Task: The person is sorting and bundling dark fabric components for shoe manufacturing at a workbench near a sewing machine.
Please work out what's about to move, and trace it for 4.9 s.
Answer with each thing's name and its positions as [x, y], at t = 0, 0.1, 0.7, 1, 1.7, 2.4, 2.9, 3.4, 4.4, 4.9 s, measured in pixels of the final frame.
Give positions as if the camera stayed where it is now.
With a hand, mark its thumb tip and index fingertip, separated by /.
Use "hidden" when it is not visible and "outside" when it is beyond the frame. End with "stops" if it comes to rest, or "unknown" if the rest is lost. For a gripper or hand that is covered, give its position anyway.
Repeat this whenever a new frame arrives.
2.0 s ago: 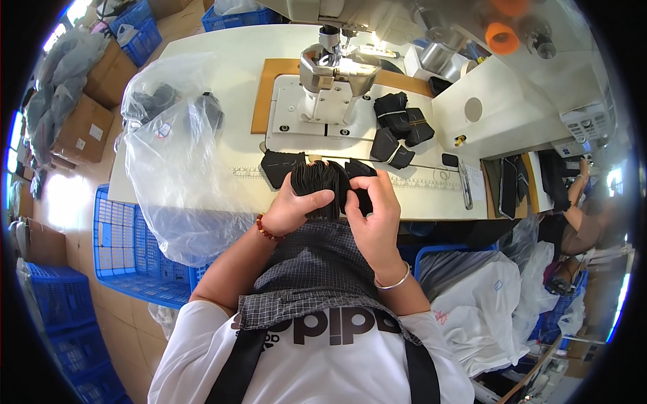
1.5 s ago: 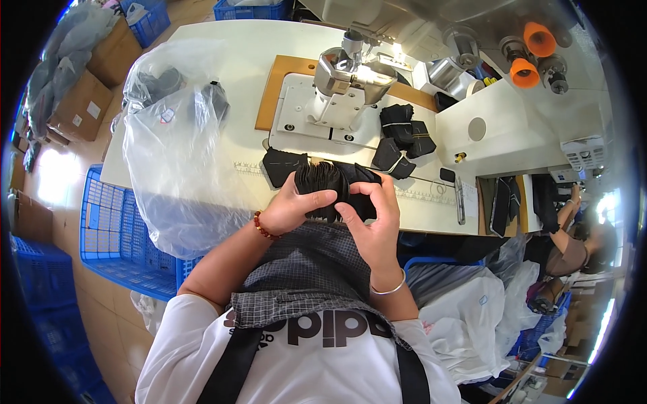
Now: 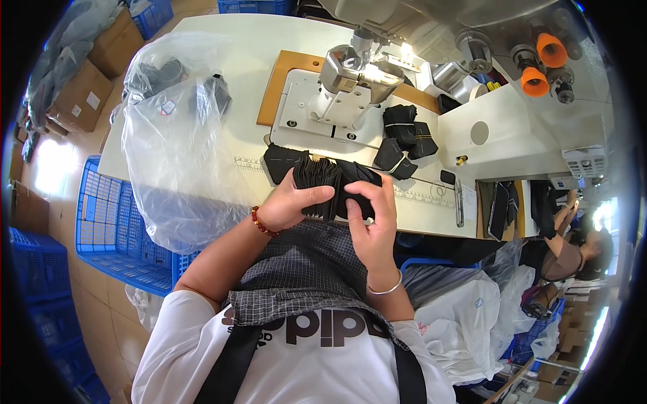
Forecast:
right hand: [345, 202]/[348, 190] [342, 203]/[347, 191] [341, 200]/[347, 193] [337, 206]/[348, 190] [347, 199]/[351, 185] [341, 201]/[345, 189] [338, 205]/[347, 188] [323, 213]/[344, 188] [332, 204]/[349, 189] [350, 199]/[344, 187]

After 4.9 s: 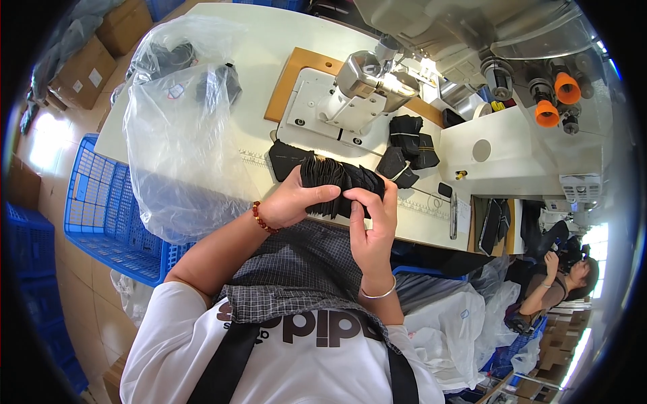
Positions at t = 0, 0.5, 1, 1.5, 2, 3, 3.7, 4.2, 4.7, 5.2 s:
right hand: [353, 203]/[349, 191] [344, 202]/[354, 190] [332, 208]/[349, 187] [344, 208]/[350, 191] [342, 205]/[351, 194] [348, 201]/[353, 192] [349, 200]/[353, 189] [330, 207]/[347, 191] [347, 201]/[353, 186] [343, 201]/[350, 185]

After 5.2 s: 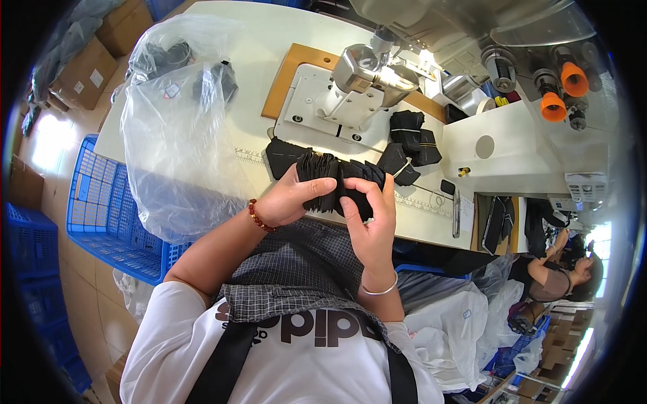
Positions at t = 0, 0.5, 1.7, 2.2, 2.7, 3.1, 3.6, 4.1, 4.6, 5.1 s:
right hand: [341, 199]/[349, 183] [337, 201]/[345, 185] [341, 200]/[344, 187] [342, 200]/[347, 185] [339, 198]/[344, 183] [327, 206]/[341, 185] [331, 208]/[343, 189] [342, 199]/[341, 185] [340, 198]/[345, 181] [324, 205]/[342, 183]

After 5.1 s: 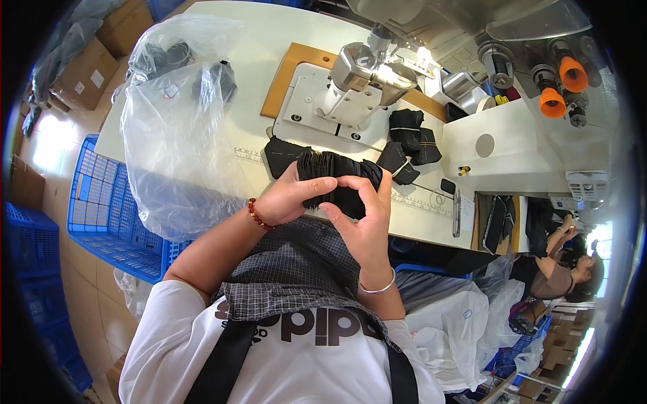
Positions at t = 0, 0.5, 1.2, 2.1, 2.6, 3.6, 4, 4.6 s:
right hand: [323, 204]/[341, 182] [346, 194]/[345, 178] [339, 195]/[344, 187] [342, 196]/[343, 182] [338, 198]/[343, 183] [345, 195]/[342, 179] [321, 204]/[339, 183] [345, 192]/[344, 178]

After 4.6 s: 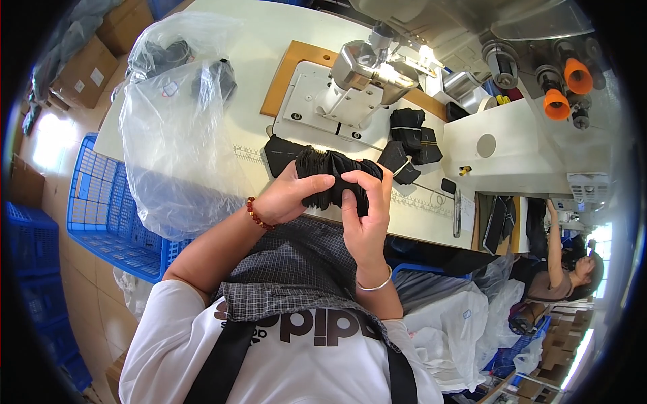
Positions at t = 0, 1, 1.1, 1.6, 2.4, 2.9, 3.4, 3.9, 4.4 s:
right hand: [345, 191]/[344, 178] [326, 200]/[338, 183] [322, 204]/[338, 182] [342, 193]/[341, 180] [326, 211]/[337, 185] [326, 209]/[336, 188] [331, 199]/[337, 181] [344, 190]/[341, 181] [340, 194]/[344, 179]

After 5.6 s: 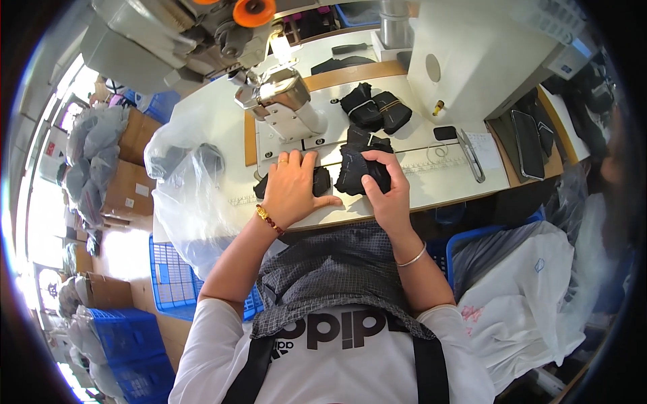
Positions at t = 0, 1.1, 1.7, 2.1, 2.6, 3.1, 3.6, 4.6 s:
stack of black fabric pieces: [361, 173] [376, 186] [372, 182] [365, 182] [365, 181] [364, 182] [364, 184] [359, 184]
left hand: [339, 204]/[312, 160] [353, 195]/[372, 166] [372, 197]/[369, 149] [373, 197]/[355, 146] [374, 187]/[361, 153] [365, 173]/[355, 146] [364, 169]/[366, 153] [364, 186]/[352, 151]
right hand: [364, 177]/[364, 157] [382, 202]/[384, 158] [383, 197]/[385, 163] [377, 196]/[375, 163] [378, 195]/[377, 162] [375, 197]/[376, 161] [367, 201]/[371, 161] [369, 198]/[370, 166]

